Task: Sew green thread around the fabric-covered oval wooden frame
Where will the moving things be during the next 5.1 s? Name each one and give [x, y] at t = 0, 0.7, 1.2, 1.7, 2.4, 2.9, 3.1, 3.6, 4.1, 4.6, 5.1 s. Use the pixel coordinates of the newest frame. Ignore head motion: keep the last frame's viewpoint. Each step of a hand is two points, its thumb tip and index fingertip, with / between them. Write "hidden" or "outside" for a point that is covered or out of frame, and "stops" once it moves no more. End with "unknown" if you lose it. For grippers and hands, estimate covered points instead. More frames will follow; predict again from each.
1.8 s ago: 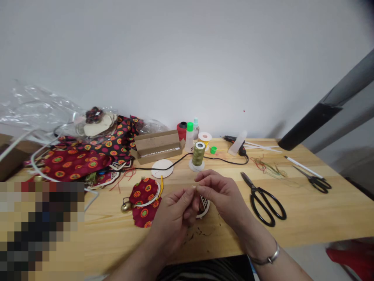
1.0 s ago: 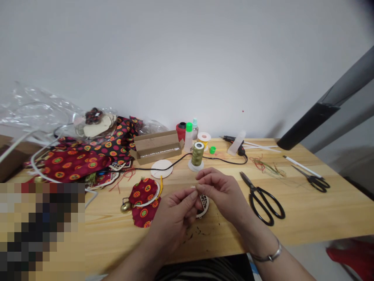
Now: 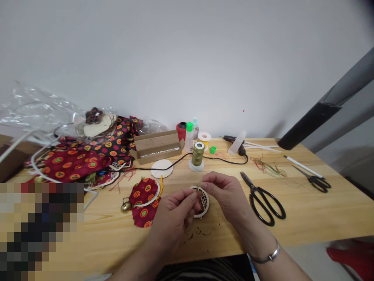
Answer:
green thread bundle: [197, 190] [190, 192] [194, 188] [194, 190] [187, 192] [187, 192] [187, 192] [187, 193] [187, 192] [193, 191] [198, 191]
left hand: [201, 192]/[201, 200] [194, 186]/[196, 191] [198, 191]/[200, 199] [199, 192]/[200, 198] [190, 184]/[191, 190] [191, 183]/[191, 189] [190, 183]/[190, 190] [190, 184]/[192, 187] [191, 184]/[191, 191] [201, 194]/[201, 208] [202, 193]/[203, 200]
right hand: [200, 184]/[202, 185] [194, 208]/[197, 209] [197, 187]/[198, 187] [205, 175]/[199, 180] [191, 209]/[186, 206] [191, 204]/[193, 212] [191, 206]/[194, 214] [192, 207]/[194, 215] [193, 207]/[192, 215] [195, 195]/[194, 193] [199, 185]/[205, 189]

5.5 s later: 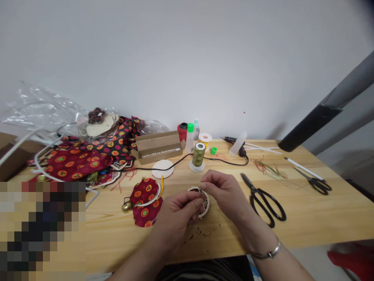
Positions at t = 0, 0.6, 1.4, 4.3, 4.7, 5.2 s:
green thread bundle: [201, 194] [187, 185] [185, 200] [188, 202] [185, 189] [184, 185]
left hand: [206, 198]/[207, 201] [191, 187]/[191, 186] [189, 203]/[191, 205] [193, 201]/[195, 217] [189, 192]/[191, 196] [185, 187]/[186, 187]
right hand: [198, 185]/[205, 190] [199, 183]/[191, 171] [191, 166]/[186, 171] [274, 129]/[251, 102] [229, 178]/[230, 188] [199, 178]/[188, 173]

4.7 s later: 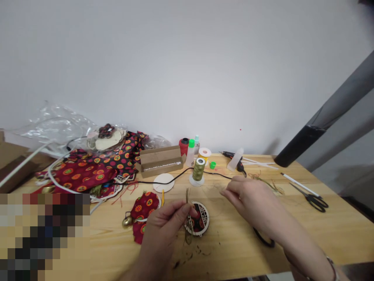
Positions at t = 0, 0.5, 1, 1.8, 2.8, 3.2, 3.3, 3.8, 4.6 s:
green thread bundle: [188, 204] [186, 199] [186, 202] [182, 201] [186, 189] [165, 207] [165, 208] [159, 197] [173, 198]
left hand: [191, 206]/[193, 211] [188, 201]/[189, 201] [187, 200]/[187, 201] [160, 184]/[159, 185] [141, 182]/[137, 186] [140, 183]/[134, 189] [141, 183]/[135, 189] [162, 195]/[162, 205] [176, 203]/[175, 208]
right hand: [228, 194]/[230, 204] [201, 193]/[191, 188] [189, 206]/[186, 220] [217, 212]/[216, 222] [243, 186]/[247, 196] [258, 175]/[257, 183] [253, 178]/[255, 184] [227, 183]/[231, 194] [240, 176]/[237, 177]

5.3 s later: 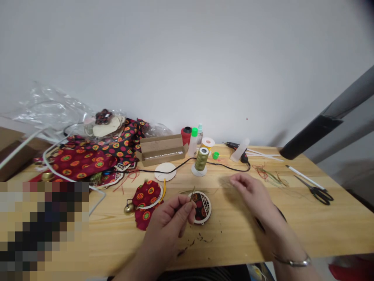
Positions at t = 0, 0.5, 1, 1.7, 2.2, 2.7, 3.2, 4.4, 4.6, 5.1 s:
green thread bundle: [191, 197] [192, 198] [193, 199] [194, 198] [188, 193] [185, 191] [189, 193] [184, 184] [186, 187] [195, 192]
left hand: [192, 203]/[191, 215] [194, 201]/[194, 214] [198, 202]/[200, 215] [197, 202]/[198, 208] [194, 197]/[193, 204] [191, 195]/[192, 203] [192, 197]/[192, 204] [191, 183]/[187, 192] [192, 187]/[189, 196] [200, 194]/[196, 206]
right hand: [232, 180]/[230, 185] [248, 164]/[248, 169] [229, 165]/[227, 170] [204, 181]/[205, 188] [207, 184]/[209, 190] [226, 178]/[222, 181] [195, 203]/[191, 205] [195, 208]/[188, 212] [200, 203]/[195, 198] [202, 197]/[200, 203]

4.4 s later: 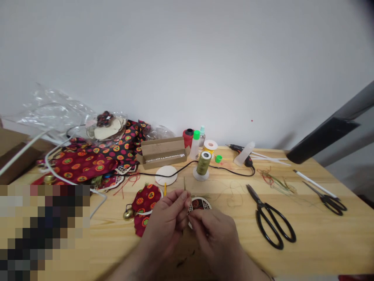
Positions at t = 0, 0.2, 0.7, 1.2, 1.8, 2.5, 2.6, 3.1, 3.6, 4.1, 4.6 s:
green thread bundle: [185, 192] [188, 195] [196, 202] [200, 202] [200, 199] [203, 194] [202, 194] [199, 198] [203, 197] stops
left hand: [192, 192]/[188, 201] [194, 196]/[190, 206] [201, 205]/[197, 217] [204, 206]/[203, 217] [205, 204]/[204, 217] [208, 196]/[208, 209] [205, 197]/[206, 207] [203, 202]/[204, 216] [205, 203]/[206, 219] [205, 201]/[206, 213] [206, 203]/[206, 215]
right hand: [196, 218]/[189, 221] [202, 213]/[196, 207] [204, 207]/[202, 213] [206, 198]/[205, 203] [205, 191]/[204, 197] [216, 181]/[207, 189] [210, 187]/[203, 192] [198, 198]/[200, 203] [203, 195]/[207, 204] [207, 191]/[209, 192] [207, 190]/[209, 190]

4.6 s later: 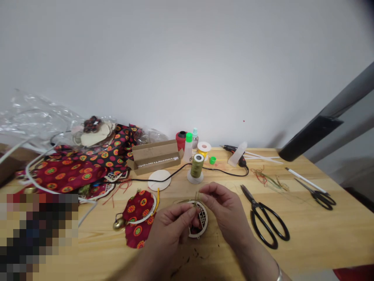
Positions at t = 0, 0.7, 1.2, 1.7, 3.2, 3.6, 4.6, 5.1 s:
left hand: [198, 208]/[199, 220] [199, 209]/[200, 224] [199, 210]/[201, 225] [199, 210]/[201, 222] [198, 209]/[199, 223] [199, 209]/[200, 225] [198, 211]/[200, 226] [200, 212]/[200, 230]
right hand: [199, 195]/[201, 194] [199, 196]/[204, 202] [199, 196]/[205, 203] [205, 192]/[206, 195] [202, 196]/[203, 201] [202, 196]/[205, 203] [195, 208]/[190, 204] [195, 205]/[201, 215]

